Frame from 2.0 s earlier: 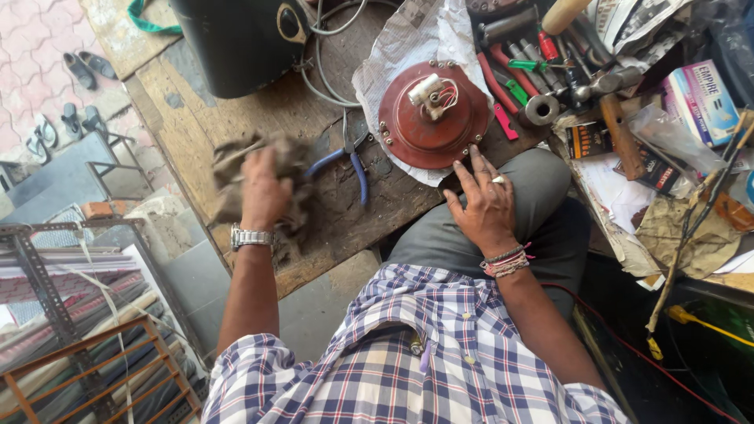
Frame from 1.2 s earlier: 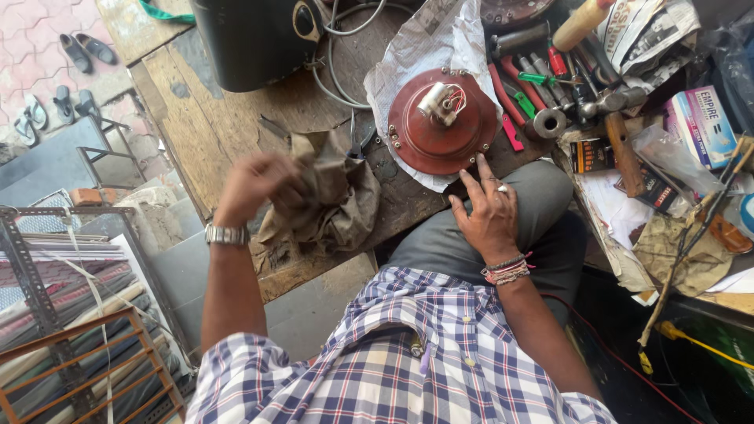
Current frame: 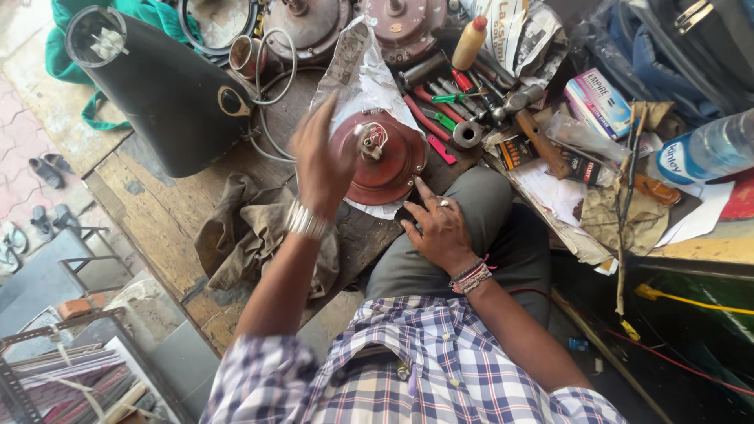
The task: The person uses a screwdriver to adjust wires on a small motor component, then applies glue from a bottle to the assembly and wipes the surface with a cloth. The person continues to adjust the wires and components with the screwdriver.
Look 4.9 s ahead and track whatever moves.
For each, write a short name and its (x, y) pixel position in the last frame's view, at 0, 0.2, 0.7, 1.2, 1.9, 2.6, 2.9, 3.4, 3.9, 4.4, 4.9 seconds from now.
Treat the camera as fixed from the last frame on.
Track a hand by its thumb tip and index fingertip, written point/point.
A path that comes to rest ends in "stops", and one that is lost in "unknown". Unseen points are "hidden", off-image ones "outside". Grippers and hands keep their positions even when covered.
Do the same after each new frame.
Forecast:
brown cloth rag: (253, 239) (264, 239) (232, 210) (241, 229) stops
long screwdriver with red and green handle: (464, 82) (464, 82) (464, 82) (464, 82) (461, 79) (499, 122) (403, 212) (312, 171) (335, 141) (360, 141) (319, 199)
left hand: (356, 141)/(329, 100) (309, 254)/(272, 224) (190, 198)/(170, 213) (367, 238)/(336, 211) (368, 243)/(342, 217) (371, 240)/(348, 213) (391, 237)/(378, 207) (338, 177)/(335, 172) (352, 167)/(352, 161) (380, 168)/(354, 163) (312, 221)/(311, 217)
right hand: (404, 224)/(407, 205) (403, 226)/(406, 207) (404, 223)/(407, 206) (471, 97)/(475, 94) (459, 92)/(481, 84) (552, 148)/(551, 155) (455, 240)/(440, 245) (386, 233)/(382, 216) (408, 220)/(402, 209) stops

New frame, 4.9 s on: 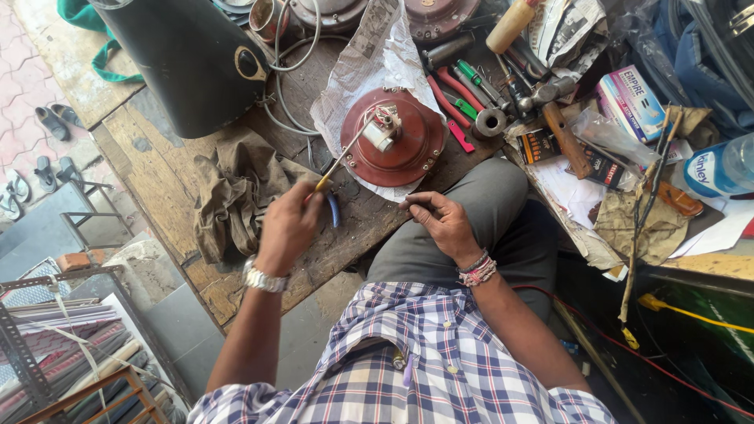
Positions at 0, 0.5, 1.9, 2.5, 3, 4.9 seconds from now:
long screwdriver with red and green handle: (329, 174) (330, 172) (382, 123) stops
two-prong test lead with yellow tape: (639, 217) (639, 217) (639, 217) (639, 217) (633, 189) (459, 252)
left hand: (319, 197)/(318, 193) (315, 194)/(315, 184) (354, 160)/(347, 152) (436, 225)/(441, 202) (422, 233)/(424, 225) (429, 202)/(432, 198)
right hand: (415, 209)/(409, 199) (415, 208)/(409, 200) (409, 210)/(402, 201) (620, 230)/(648, 218) (617, 198)/(629, 188) unknown

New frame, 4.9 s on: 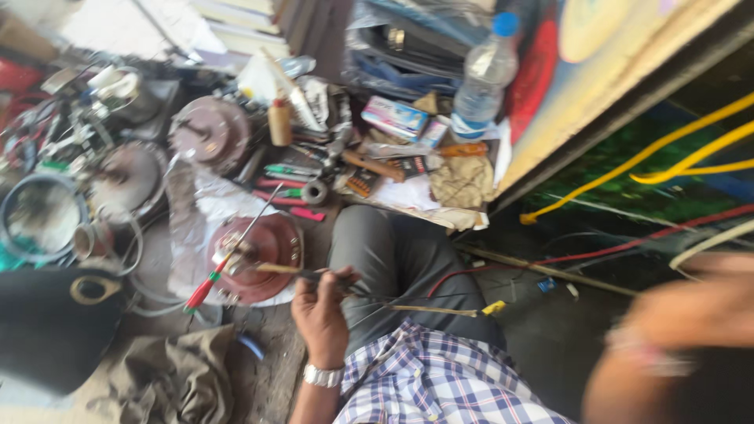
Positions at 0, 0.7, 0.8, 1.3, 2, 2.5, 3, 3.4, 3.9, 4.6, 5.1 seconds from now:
long screwdriver with red and green handle: (229, 254) (229, 254) (233, 250) (244, 237) (229, 231) (232, 232) (234, 231) (237, 228) (234, 228) (230, 231) (228, 235)
two-prong test lead with yellow tape: (371, 297) (375, 250) (372, 238) (359, 239) (359, 235) (368, 247) stops
left hand: (327, 276)/(328, 271) (315, 278)/(302, 261) (253, 273)/(236, 260) (268, 265)/(270, 273) (249, 262)/(263, 270) (253, 265)/(266, 272) (257, 264)/(270, 269) (258, 262)/(272, 266) (258, 263)/(272, 265) (256, 265)/(268, 267) (253, 269)/(266, 273)

